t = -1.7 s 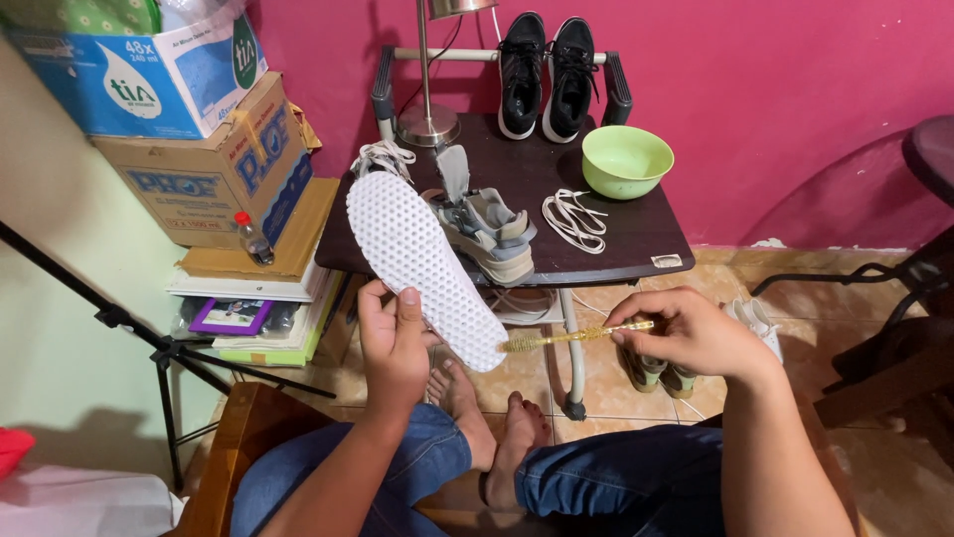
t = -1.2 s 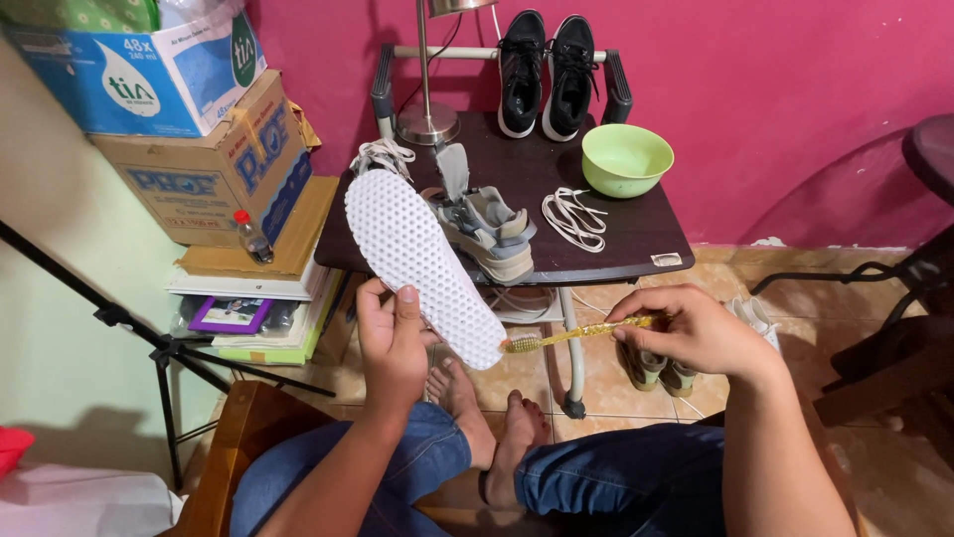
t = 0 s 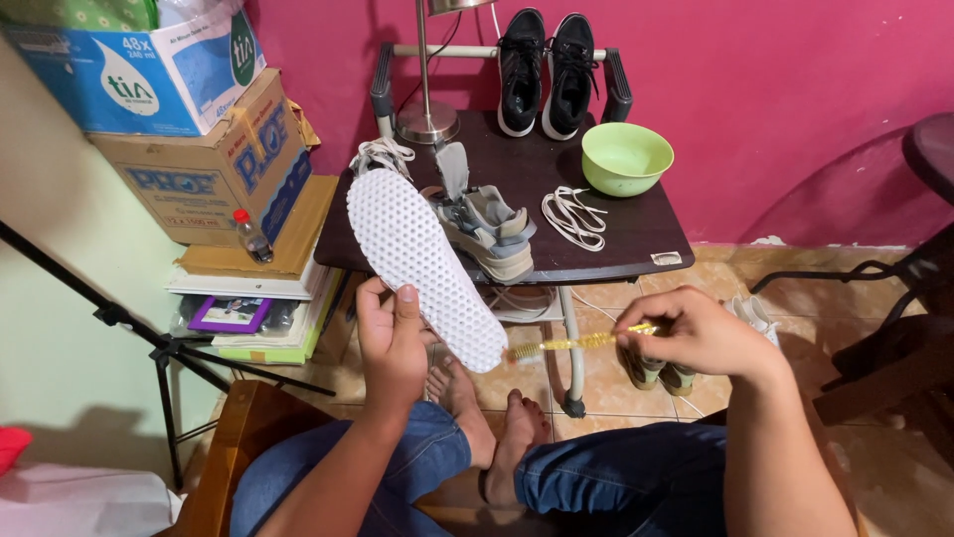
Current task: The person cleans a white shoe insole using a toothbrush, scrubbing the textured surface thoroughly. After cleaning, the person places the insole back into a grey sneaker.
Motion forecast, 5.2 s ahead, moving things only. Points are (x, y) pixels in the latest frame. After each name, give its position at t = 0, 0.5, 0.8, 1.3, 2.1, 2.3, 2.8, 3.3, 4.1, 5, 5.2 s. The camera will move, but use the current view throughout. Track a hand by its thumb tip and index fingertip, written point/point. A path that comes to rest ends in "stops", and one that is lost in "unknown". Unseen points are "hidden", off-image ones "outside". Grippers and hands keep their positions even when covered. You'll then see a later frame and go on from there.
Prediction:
white textured insole: (422, 268) (420, 267) (420, 267) (398, 266) (385, 396) (359, 385) (333, 413) (339, 419) (329, 404) (332, 408) (331, 396)
yellow toothbrush: (586, 342) (580, 332) (581, 340) (577, 262) (539, 287) (567, 278) (547, 332) (571, 309) (546, 310) (545, 321) (548, 321)
left hand: (400, 292)/(401, 281) (398, 292)/(396, 281) (396, 292)/(397, 281) (377, 305)/(376, 293) (501, 374)/(497, 342) (476, 365)/(461, 353) (455, 349)/(445, 334) (463, 345)/(441, 332) (458, 345)/(445, 330) stops
right hand: (619, 344)/(612, 343) (617, 340)/(606, 333) (619, 345)/(610, 341) (606, 304)/(590, 299) (544, 339)/(527, 349) (585, 325)/(566, 319) (571, 341)/(556, 327) (604, 323)/(597, 310) (575, 329)/(568, 311) (574, 331)/(562, 318) (576, 335)/(564, 319)

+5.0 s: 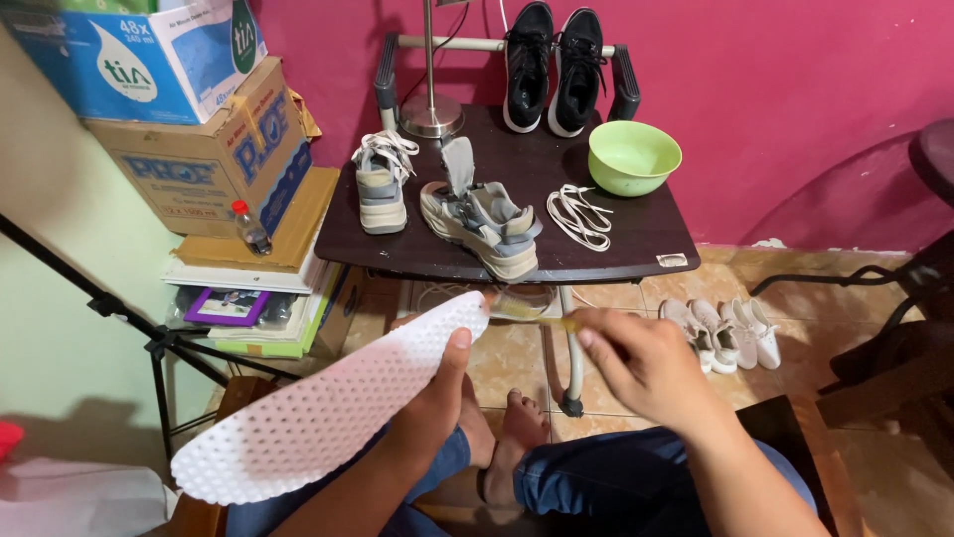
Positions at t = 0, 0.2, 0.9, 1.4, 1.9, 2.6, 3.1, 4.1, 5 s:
white textured insole: (334, 406) (333, 393) (337, 337) (362, 290) (357, 292) (356, 295) (351, 303) (348, 301) (431, 273)
yellow toothbrush: (555, 321) (557, 321) (565, 332) (575, 343) (571, 341) (571, 338) (566, 336) (588, 298) (552, 308)
left hand: (466, 337)/(447, 320) (467, 340)/(446, 321) (476, 346)/(465, 354) (478, 347)/(436, 308) (474, 342)/(439, 304) (472, 343)/(440, 307) (475, 343)/(442, 308) (478, 336)/(444, 300) (399, 327)/(473, 296)
right hand: (584, 332)/(572, 318) (586, 336)/(574, 319) (590, 342)/(580, 334) (606, 352)/(595, 346) (601, 350)/(588, 338) (596, 346)/(584, 336) (592, 349)/(581, 340) (619, 318)/(598, 307) (584, 321)/(566, 333)

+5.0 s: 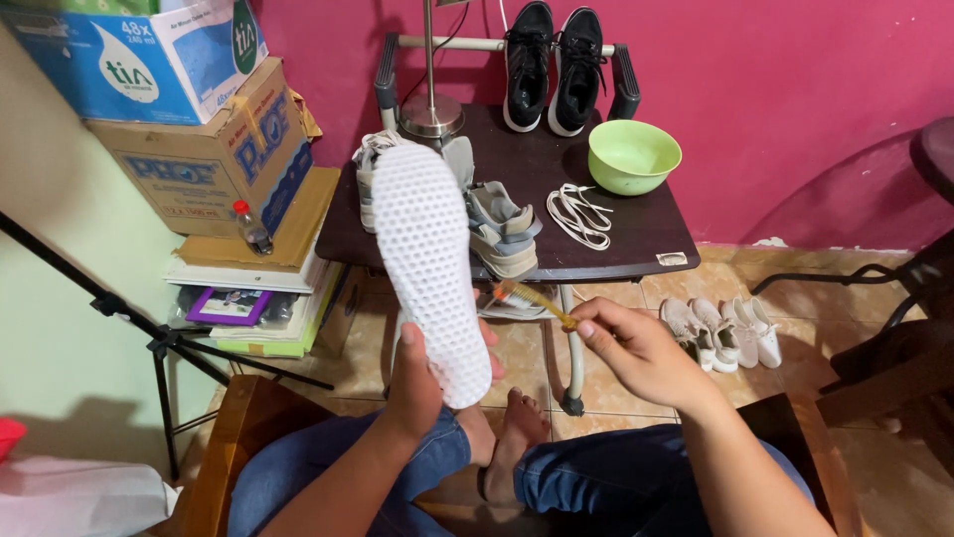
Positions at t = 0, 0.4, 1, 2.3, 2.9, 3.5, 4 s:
white textured insole: (431, 274) (459, 278) (475, 275) (520, 296) (494, 286) (499, 271) (471, 248)
yellow toothbrush: (552, 309) (546, 315) (538, 340) (590, 309) (566, 288) (576, 278) (570, 278)
left hand: (399, 328)/(473, 297) (413, 313)/(485, 312) (440, 328)/(491, 326) (485, 341)/(507, 312) (486, 338)/(481, 324) (490, 352)/(460, 283) (483, 332)/(436, 265)
right hand: (583, 322)/(565, 334) (569, 337)/(558, 321) (563, 351)/(551, 344) (610, 329)/(600, 315) (599, 310)/(589, 300) (596, 315)/(587, 292) (597, 310)/(580, 298)

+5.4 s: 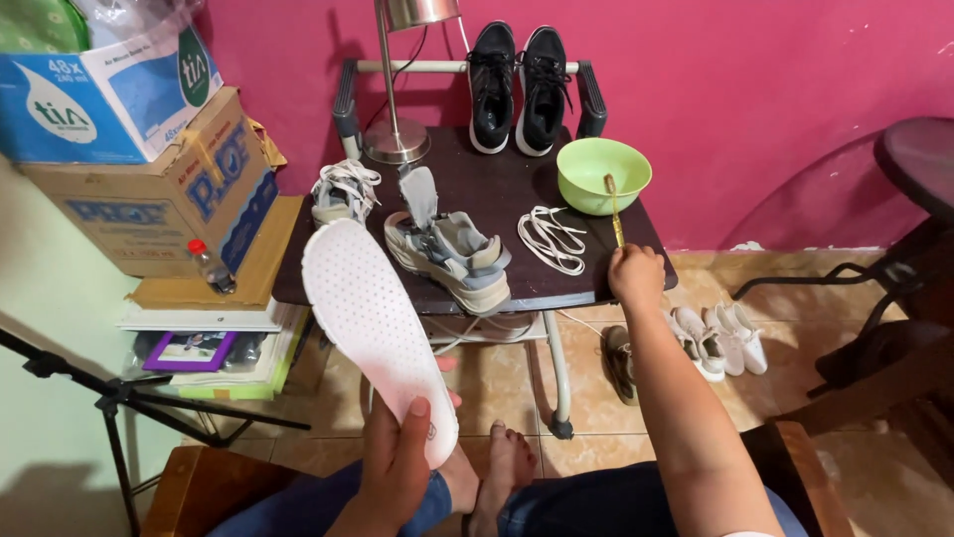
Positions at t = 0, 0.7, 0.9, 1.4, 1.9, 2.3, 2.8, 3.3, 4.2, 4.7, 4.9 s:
white textured insole: (377, 336) (504, 284) (545, 272) (563, 263) (545, 261) (544, 256) (526, 316) (519, 292) (487, 274) (469, 264) (484, 289)
grey sneaker without laces: (450, 255) (450, 255) (450, 255) (450, 255) (450, 255) (440, 257) (431, 261) (473, 262) (433, 250) (454, 258) (459, 262)
left hand: (421, 401)/(430, 360) (529, 367)/(505, 333) (571, 383)/(539, 323) (506, 303)/(481, 248) (504, 301)/(498, 260) (480, 312)/(473, 274) (483, 323)/(483, 315) (503, 334)/(504, 327) (492, 328)/(483, 326) (492, 328)/(492, 305) (494, 329)/(492, 307)
right hand: (621, 248)/(623, 252) (510, 334)/(510, 265) (527, 311)/(551, 254) (557, 290)/(579, 251) (539, 305)/(567, 253) (563, 290)/(563, 266) (558, 326)/(551, 322) (553, 317)/(562, 324) (472, 257)/(473, 249) (474, 269)/(471, 252) (497, 307)/(489, 288)

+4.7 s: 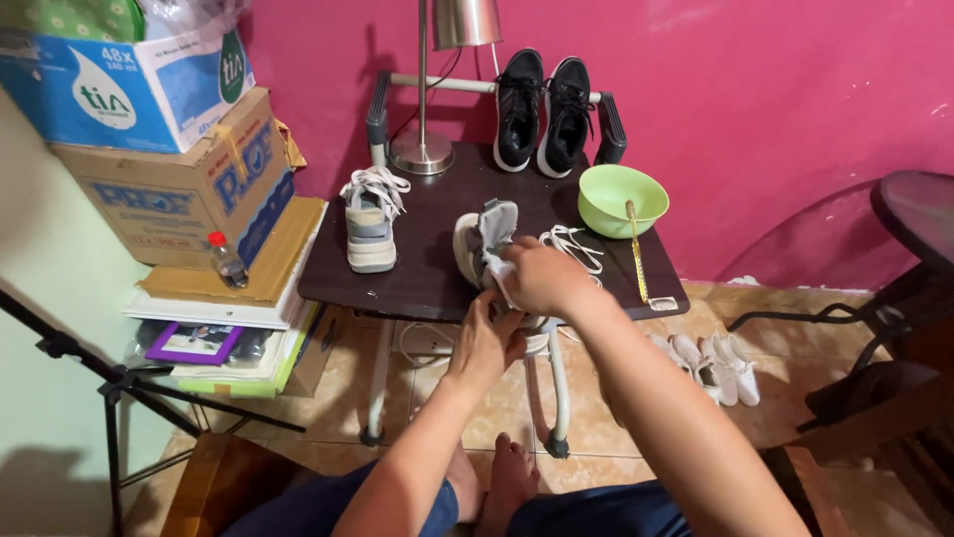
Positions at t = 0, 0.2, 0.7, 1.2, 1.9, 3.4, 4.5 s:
white textured insole: (502, 273) (517, 297) (513, 278) (520, 280) (528, 276) (535, 289) (532, 275)
grey sneaker without laces: (496, 265) (502, 269) (510, 277) (521, 275) (527, 277) (531, 280) (537, 279)
left hand: (515, 337)/(517, 315) (518, 339)/(518, 316) (513, 340)/(520, 318) (506, 348)/(511, 325) (513, 352)/(512, 325) (513, 355)/(514, 319) (542, 334)/(525, 291)
right hand: (508, 278)/(503, 262) (530, 315)/(520, 298) (520, 312)/(518, 306) (525, 326)/(517, 327) (523, 327)/(520, 327) (524, 360)/(524, 336) (631, 290)/(650, 258)

